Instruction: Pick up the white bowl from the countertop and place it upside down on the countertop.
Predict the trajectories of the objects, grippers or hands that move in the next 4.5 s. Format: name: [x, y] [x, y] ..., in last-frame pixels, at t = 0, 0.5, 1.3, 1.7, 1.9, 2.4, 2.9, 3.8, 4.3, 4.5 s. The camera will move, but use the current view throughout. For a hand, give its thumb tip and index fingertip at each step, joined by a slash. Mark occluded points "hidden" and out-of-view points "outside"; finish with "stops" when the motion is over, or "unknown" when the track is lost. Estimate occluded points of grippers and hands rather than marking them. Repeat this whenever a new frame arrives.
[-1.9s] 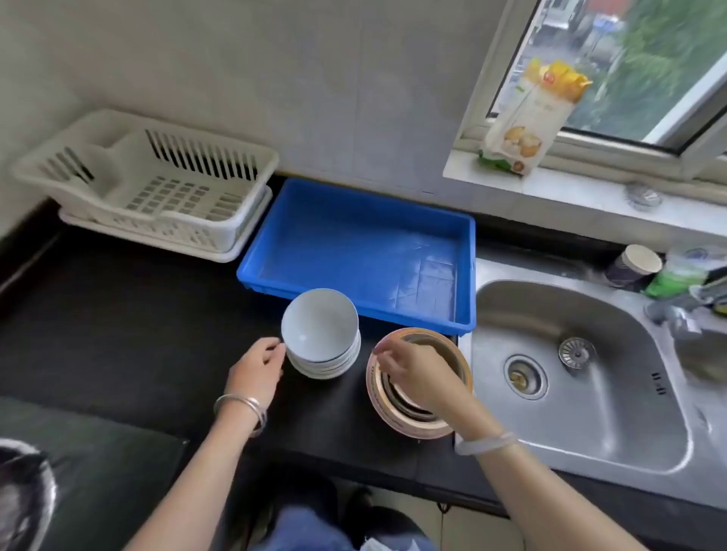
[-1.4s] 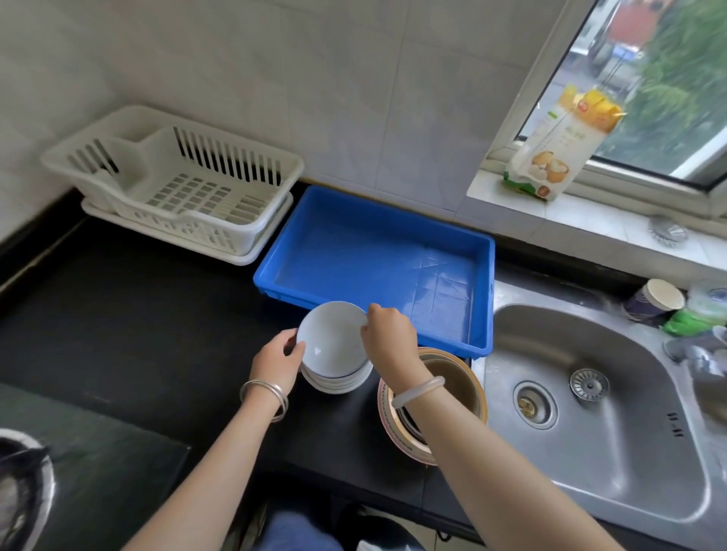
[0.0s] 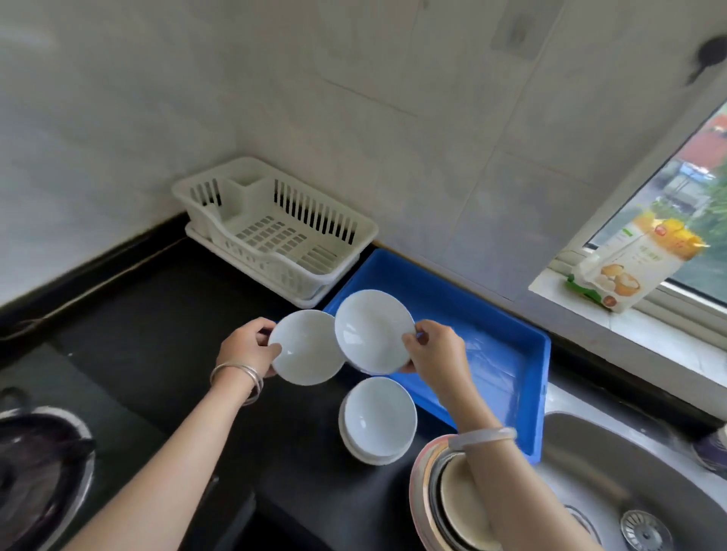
white bowl: [374, 331] [229, 282] [188, 269] [187, 267] [176, 258] [165, 251] stops
white bowl: [307, 347] [162, 313] [128, 297] [128, 297] [120, 290] [116, 287] stops
white bowl: [379, 417] [379, 417] hidden hidden hidden hidden hidden [377, 421] [396, 410] [413, 406]
white bowl: hidden hidden hidden hidden hidden hidden hidden hidden [360, 419] [375, 422]
left hand: [277, 344]/[282, 328] [129, 323]/[122, 309] [109, 313]/[93, 305] [114, 311]/[102, 310] [109, 302]/[99, 304] [105, 301]/[93, 303] [123, 311]/[116, 308] [352, 409]/[351, 389] [345, 402]/[351, 394] [355, 403]/[356, 394]
right hand: [413, 339]/[415, 352] [257, 284]/[254, 280] [207, 281]/[209, 272] [201, 278]/[217, 271] [190, 269]/[205, 263] [182, 262]/[193, 256] [202, 256]/[197, 258] [405, 411]/[415, 409] [433, 400]/[437, 408] [450, 406]/[452, 415]

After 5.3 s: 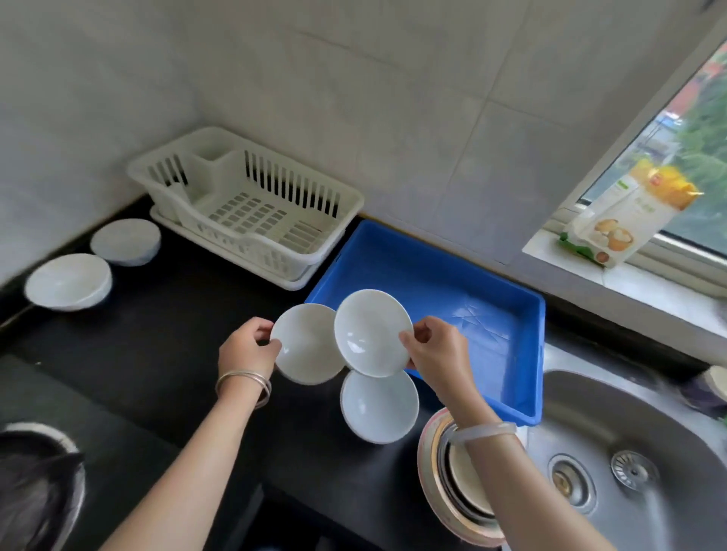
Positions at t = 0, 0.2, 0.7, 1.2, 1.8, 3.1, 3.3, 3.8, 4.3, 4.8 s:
white bowl: [374, 333] [307, 318] [206, 283] [197, 279] [192, 274] [177, 265] stops
white bowl: [308, 343] [239, 335] [138, 321] [131, 313] stops
white bowl: [379, 406] [379, 406] [379, 406] [379, 406] [379, 406] [379, 406] [379, 406] [376, 401] [385, 395] [391, 365]
wide white bowl: hidden hidden hidden hidden hidden hidden hidden hidden [361, 425] [357, 401]
left hand: [275, 343]/[279, 329] [204, 343]/[203, 329] [109, 342]/[100, 334] [108, 334]/[97, 328] [115, 335]/[104, 331] [201, 355]/[200, 349] [278, 375]/[283, 368] [348, 410]/[342, 387] [347, 411]/[339, 390] [332, 405]/[327, 380]
right hand: [406, 332]/[409, 342] [341, 314]/[342, 321] [239, 287]/[240, 287] [229, 284]/[229, 281] [208, 290]/[226, 273] [283, 296]/[276, 296] [368, 346]/[359, 348] [405, 397]/[416, 389] [423, 386]/[425, 382] [422, 368]/[424, 354]

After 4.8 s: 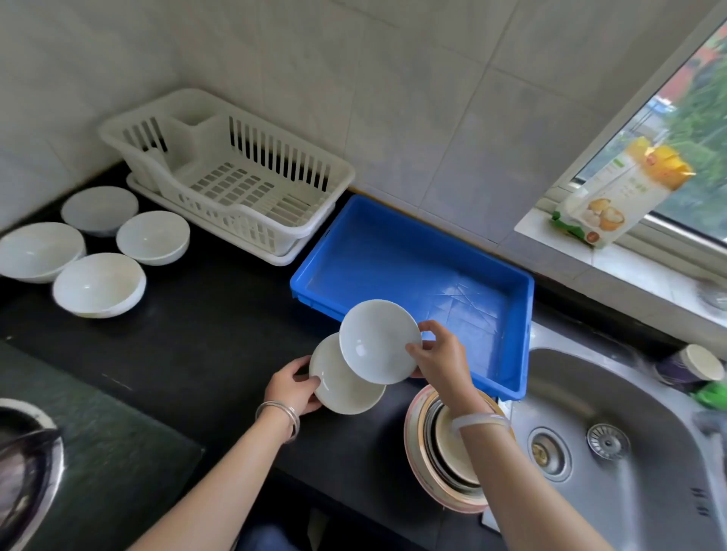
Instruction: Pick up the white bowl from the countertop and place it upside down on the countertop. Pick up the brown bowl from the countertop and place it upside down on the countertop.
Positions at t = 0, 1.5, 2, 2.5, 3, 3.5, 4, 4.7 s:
white bowl: [379, 341] [234, 284] [211, 266] stops
wide white bowl: [344, 376] [163, 326] [159, 322] stops
brown bowl: [458, 443] [458, 443] [458, 443] [458, 443] [458, 443] [458, 443] [478, 444] [483, 442]
left hand: [319, 380]/[314, 356] [136, 355]/[126, 343] [135, 351]/[124, 341] [140, 353]/[129, 345] [322, 379]/[330, 374] [440, 424]/[445, 401] [438, 421]/[441, 406] [446, 415]/[447, 408]
right hand: [410, 344]/[413, 329] [256, 296]/[266, 288] [233, 281]/[239, 273] [234, 274]/[242, 274] [386, 346]/[375, 345] [502, 436]/[508, 436] [507, 427]/[508, 419] [515, 421]/[515, 415]

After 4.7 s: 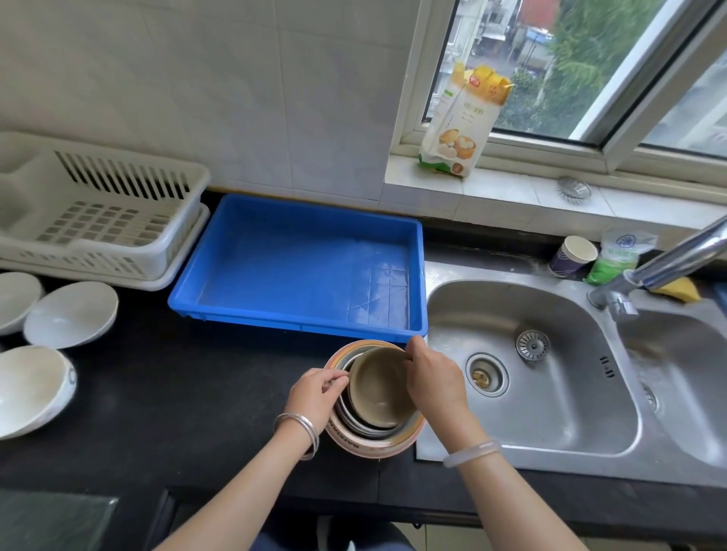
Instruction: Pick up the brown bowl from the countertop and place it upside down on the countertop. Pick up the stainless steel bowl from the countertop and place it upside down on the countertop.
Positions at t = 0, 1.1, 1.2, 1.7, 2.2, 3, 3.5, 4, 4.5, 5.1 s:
brown bowl: [382, 386] [344, 324] [314, 324] [181, 345] [142, 342] [132, 342] stops
brown bowl: hidden [290, 356] [258, 362] [127, 413] [99, 415] stops
stainless steel bowl: hidden [367, 378] [367, 378] [367, 378] [367, 378] [367, 378] [367, 378] [372, 392] [390, 377] [407, 362]
stainless steel bowl: hidden hidden hidden hidden hidden hidden hidden hidden [367, 412] [366, 390]
left hand: [345, 375]/[348, 368] [252, 352]/[252, 358] [220, 364]/[219, 370] [86, 438]/[86, 438] [62, 447]/[62, 446] [58, 449]/[66, 443] [234, 402]/[242, 387] [339, 386]/[335, 370] [342, 381]/[339, 371] [337, 363]/[337, 366]
right hand: [411, 356]/[411, 351] [376, 323]/[374, 317] [347, 325]/[346, 320] [219, 342]/[217, 335] [175, 345]/[177, 334] [181, 335]/[179, 331] [341, 341]/[334, 345] [399, 370]/[400, 365] [423, 366]/[425, 369] [440, 358]/[443, 360]

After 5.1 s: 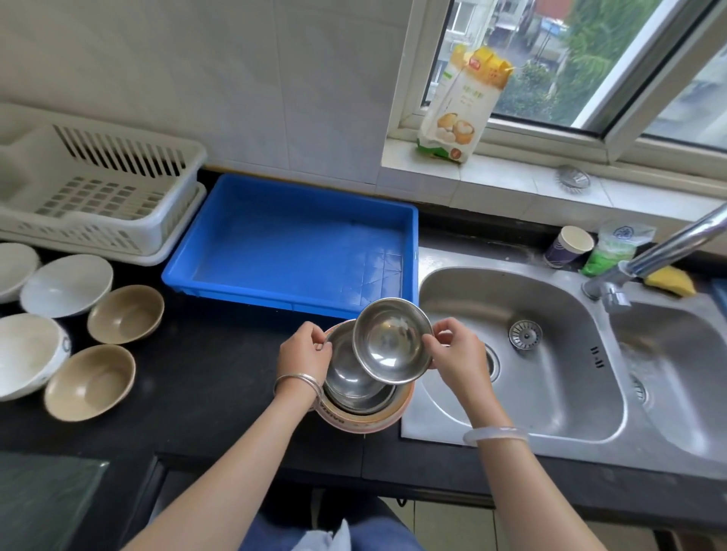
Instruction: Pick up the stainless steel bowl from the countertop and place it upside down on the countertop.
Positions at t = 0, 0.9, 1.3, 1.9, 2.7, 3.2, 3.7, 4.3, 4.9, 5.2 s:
stainless steel bowl: [393, 340] [224, 329] [199, 329] [191, 327] stops
stainless steel bowl: [352, 367] [177, 400] [169, 401] [167, 405] [160, 406] stops
stainless steel bowl: hidden [352, 366] [352, 366] [352, 366] [352, 366] [352, 366] [365, 369] [365, 370] [368, 367] [377, 359]
left hand: [325, 340]/[325, 343] [138, 418]/[129, 420] [129, 423]/[120, 422] [123, 421]/[123, 416] [208, 375]/[211, 366] [326, 367]/[321, 351] [327, 370]/[321, 354] stops
right hand: [426, 338]/[429, 340] [263, 324]/[260, 321] [237, 326]/[233, 321] [225, 323]/[226, 318] [335, 314]/[332, 309] [380, 367]/[395, 346] [400, 349]/[399, 348] [403, 340]/[406, 345] [401, 344]/[400, 344] [408, 335]/[411, 341]

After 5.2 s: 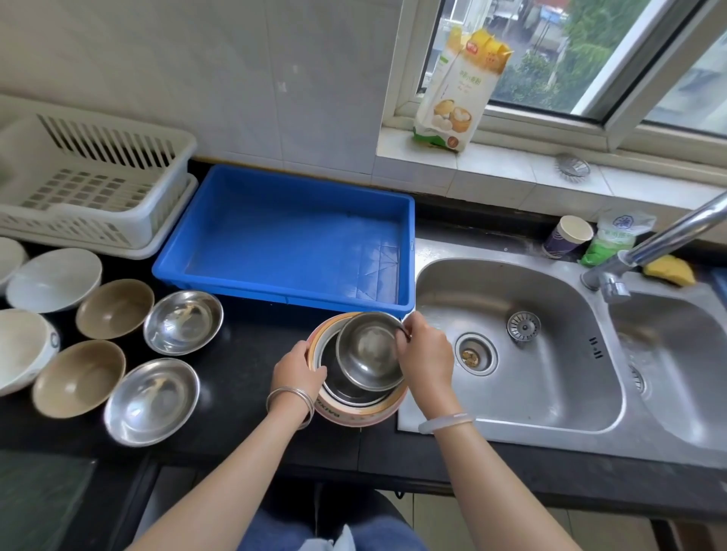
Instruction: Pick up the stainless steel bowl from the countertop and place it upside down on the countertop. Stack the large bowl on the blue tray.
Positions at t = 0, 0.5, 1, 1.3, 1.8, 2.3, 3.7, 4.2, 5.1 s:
stainless steel bowl: [371, 351] [391, 341] [389, 312] [313, 299] [257, 328] [251, 331] hidden hidden hidden
stainless steel bowl: [345, 384] [352, 370] [335, 342] [274, 359] [249, 406] [248, 411] [231, 406] stops
large orange-rimmed white bowl: [357, 367] [357, 367] [357, 367] [357, 367] [357, 367] [357, 367] [350, 363] [348, 360] [461, 412]
left hand: [325, 365]/[317, 350] [320, 351]/[319, 328] [295, 320]/[301, 316] [223, 353]/[227, 343] [200, 394]/[206, 392] [201, 390]/[208, 379] [310, 356]/[310, 353] [303, 341]/[314, 339] [420, 382]/[424, 373]
right hand: [404, 327]/[407, 333] [425, 335]/[427, 342] [418, 308]/[417, 303] [346, 285]/[342, 283] [299, 309]/[295, 311] [295, 314]/[290, 322] [395, 352]/[396, 361] [394, 359]/[393, 366] [510, 425]/[500, 422]

